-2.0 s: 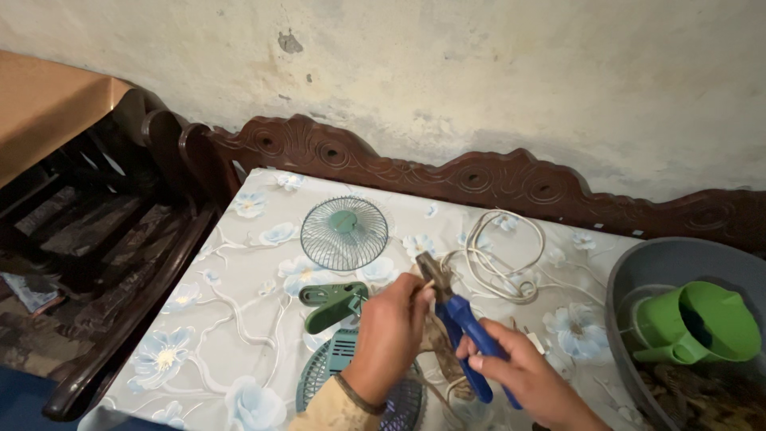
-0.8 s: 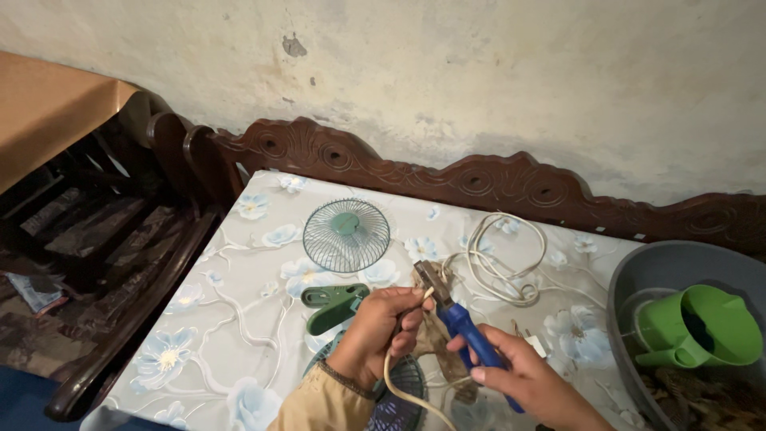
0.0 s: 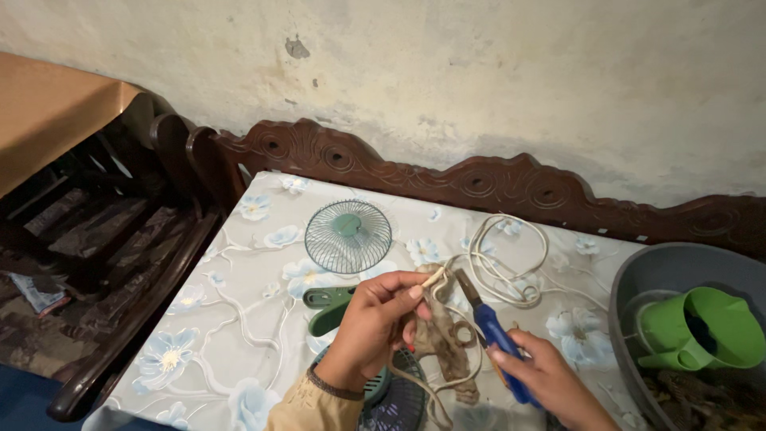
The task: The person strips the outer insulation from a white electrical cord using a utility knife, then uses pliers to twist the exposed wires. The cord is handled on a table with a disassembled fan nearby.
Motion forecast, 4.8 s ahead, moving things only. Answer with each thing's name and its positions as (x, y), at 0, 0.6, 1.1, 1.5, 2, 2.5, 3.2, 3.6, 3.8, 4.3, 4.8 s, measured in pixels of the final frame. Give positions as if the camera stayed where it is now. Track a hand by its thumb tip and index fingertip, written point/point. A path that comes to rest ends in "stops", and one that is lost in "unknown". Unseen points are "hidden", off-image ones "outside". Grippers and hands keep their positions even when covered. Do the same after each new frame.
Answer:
blue-handled pliers: (487, 320) (465, 340) (452, 353) stops
white electrical cord: (433, 287) (433, 292) (451, 306) (451, 319) (450, 325) (463, 338) (449, 321) (457, 337) (458, 316) (454, 324) (440, 311)
left hand: (417, 289)/(431, 280) (426, 302)/(431, 291) (434, 313)/(439, 301) (448, 326)/(443, 329) (440, 326)/(446, 339) (459, 353)/(456, 342) (440, 334)/(438, 322) (451, 343)/(456, 337) (448, 326)/(457, 324) (436, 315)/(442, 304) (428, 311)/(435, 298)
right hand: (494, 354)/(490, 357) (468, 372)/(476, 354) (462, 318)/(462, 294) (464, 324)/(463, 318) (462, 321)/(458, 317) (488, 321)/(476, 336) (464, 335)/(457, 308) (463, 339)/(463, 327) (459, 321)/(459, 311) (459, 317)/(454, 304) (452, 318)/(447, 304)

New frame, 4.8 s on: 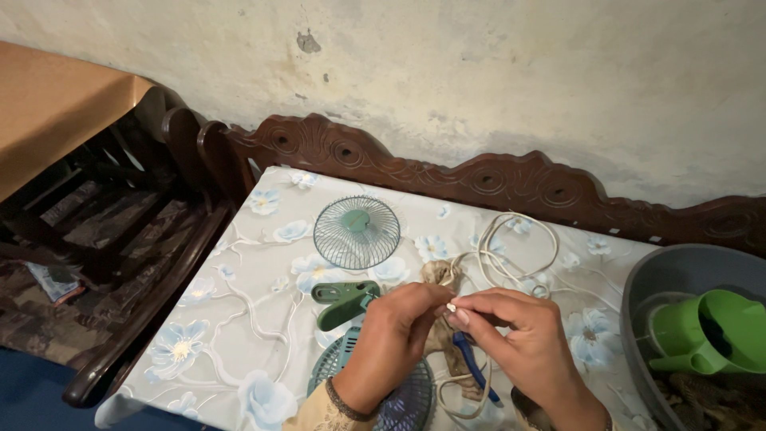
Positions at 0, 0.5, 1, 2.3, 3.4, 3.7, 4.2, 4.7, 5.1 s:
blue-handled pliers: (462, 341) (462, 341) (467, 340) (363, 308) (326, 303) (332, 307) (314, 307) (339, 313) (350, 307)
white electrical cord: (452, 309) (454, 310) (405, 309) (370, 320) (300, 318) (315, 319) (324, 258) (324, 265) (314, 257)
left hand: (440, 309)/(448, 296) (437, 323)/(450, 296) (384, 282)/(402, 282) (340, 291)/(348, 267) (291, 288)/(294, 268) (301, 290)/(303, 278) (321, 261)/(322, 244) (317, 258)/(322, 253) (300, 271)/(298, 255)
right hand: (463, 317)/(459, 303) (463, 316)/(462, 303) (472, 334)/(488, 327) (449, 341)/(451, 306) (443, 341)/(445, 308) (409, 350)/(444, 311) (395, 344)/(403, 319) (405, 350)/(429, 312) (423, 342)/(445, 307)

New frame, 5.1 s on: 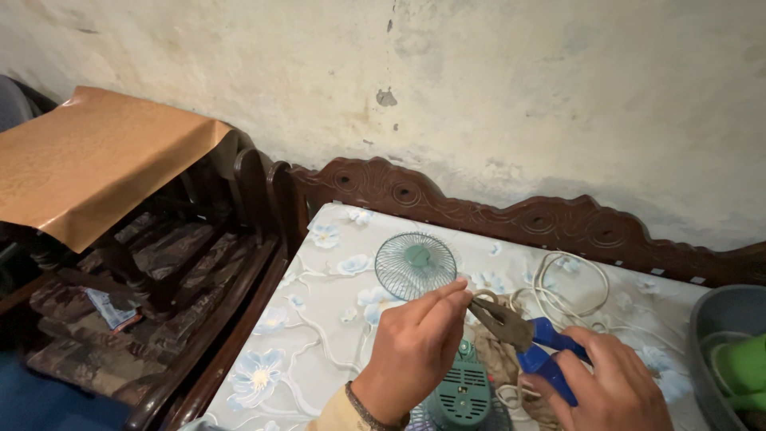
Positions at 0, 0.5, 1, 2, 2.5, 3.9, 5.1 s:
blue-handled pliers: (535, 344) (525, 346) (512, 345) (495, 339) (497, 385) (611, 331) (635, 316)
white electrical cord: (478, 296) (472, 298) (468, 293) (466, 275) (405, 260) (535, 365) (611, 357)
left hand: (461, 308)/(465, 294) (462, 303)/(465, 291) (460, 292)/(462, 290) (459, 277)/(470, 268) (354, 224)/(372, 229) (515, 299)/(519, 292) (606, 364)/(625, 352)
right hand: (532, 385)/(552, 350) (517, 394)/(529, 355) (507, 385)/(513, 358) (497, 369)/(488, 374) (506, 364)/(484, 365) (594, 364)/(594, 357) (628, 355)/(616, 355)

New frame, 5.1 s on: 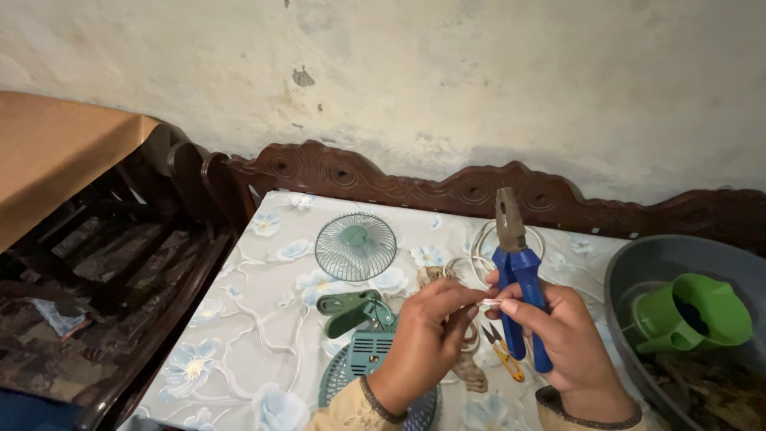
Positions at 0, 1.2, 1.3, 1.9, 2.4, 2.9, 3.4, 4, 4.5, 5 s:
blue-handled pliers: (516, 265) (518, 268) (512, 269) (521, 271) (511, 268) (505, 270) (505, 270) (495, 273) (502, 270) (502, 270)
white electrical cord: (486, 305) (492, 338) (489, 341) (491, 337) (490, 336) (485, 329) (478, 324) (475, 331) (483, 325) (484, 326)
left hand: (473, 311)/(487, 298) (486, 313)/(485, 301) (488, 311)/(484, 305) (478, 320)/(479, 309) (473, 311)/(477, 311) (474, 307)/(476, 303) (472, 307)/(474, 307) (465, 301)/(464, 296) (473, 307)/(477, 302) (472, 311)/(475, 304)
right hand: (508, 302)/(501, 303) (493, 304)/(495, 304) (492, 309)/(495, 306) (495, 310)/(497, 305) (497, 311)/(494, 308) (486, 312)/(487, 303) (486, 315)/(488, 311) (476, 305)/(477, 299) (486, 307)/(485, 300) (485, 312)/(488, 307)

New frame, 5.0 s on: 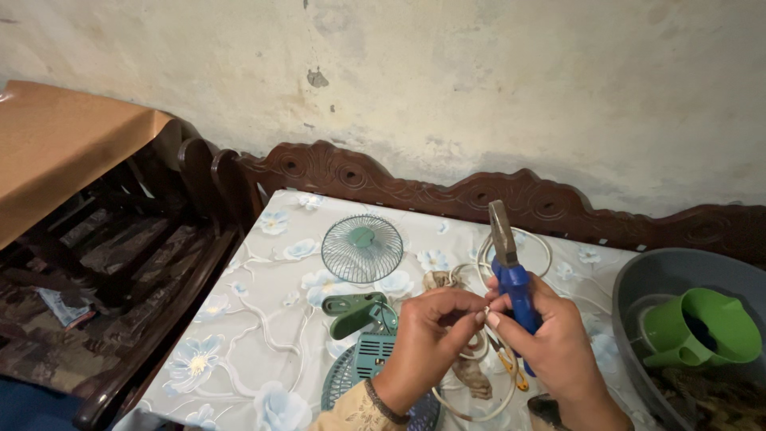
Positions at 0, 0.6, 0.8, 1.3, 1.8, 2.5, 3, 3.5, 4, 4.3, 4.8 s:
blue-handled pliers: (512, 277) (499, 285) (505, 278) (497, 277) (494, 280) (498, 272) (504, 270) (496, 272) (510, 265) (524, 258) (540, 251)
white electrical cord: (492, 333) (462, 349) (467, 349) (478, 335) (480, 336) (477, 348) (476, 345) (478, 340) (482, 320) (489, 298) (496, 298)
left hand: (481, 317)/(484, 310) (477, 299)/(471, 305) (474, 298)/(470, 304) (469, 300)/(468, 302) (471, 306)/(471, 307) (466, 300)/(467, 303) (467, 302)/(467, 309) (464, 301)/(465, 309) (478, 297)/(476, 322) (481, 293)/(490, 310) (480, 306)/(490, 315)
right hand: (494, 319)/(496, 313) (485, 309)/(500, 291) (479, 303)/(490, 297) (480, 309)/(483, 303) (478, 315)/(482, 307) (477, 302)/(478, 298) (480, 302)/(483, 298) (474, 304)/(480, 294) (487, 291)/(487, 275) (498, 279)/(499, 267) (513, 270)/(512, 263)

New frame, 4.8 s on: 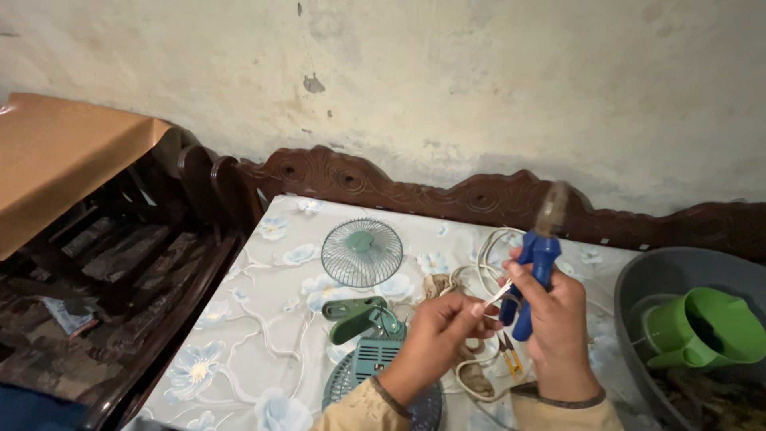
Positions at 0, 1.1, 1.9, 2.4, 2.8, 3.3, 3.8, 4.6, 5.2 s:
blue-handled pliers: (540, 249) (477, 278) (495, 270) (472, 281) (489, 280) (540, 240) (524, 238) (546, 238) (567, 225)
white electrical cord: (496, 297) (456, 294) (463, 290) (453, 359) (461, 282) (496, 281) (495, 284) (508, 277) (493, 278)
left hand: (480, 306)/(490, 315) (450, 273)/(452, 288) (459, 270)/(460, 285) (452, 269)/(455, 282) (453, 262)/(454, 281) (473, 262)/(476, 267) (485, 278)/(477, 258) (503, 298)/(496, 277) (481, 264)/(482, 262)
right hand: (513, 269)/(512, 262) (461, 295)/(479, 281) (469, 299)/(470, 294) (461, 296)/(476, 276) (460, 298)/(467, 285) (516, 272)/(515, 265) (512, 267)/(506, 262) (522, 265)/(517, 262) (549, 250)/(533, 241)

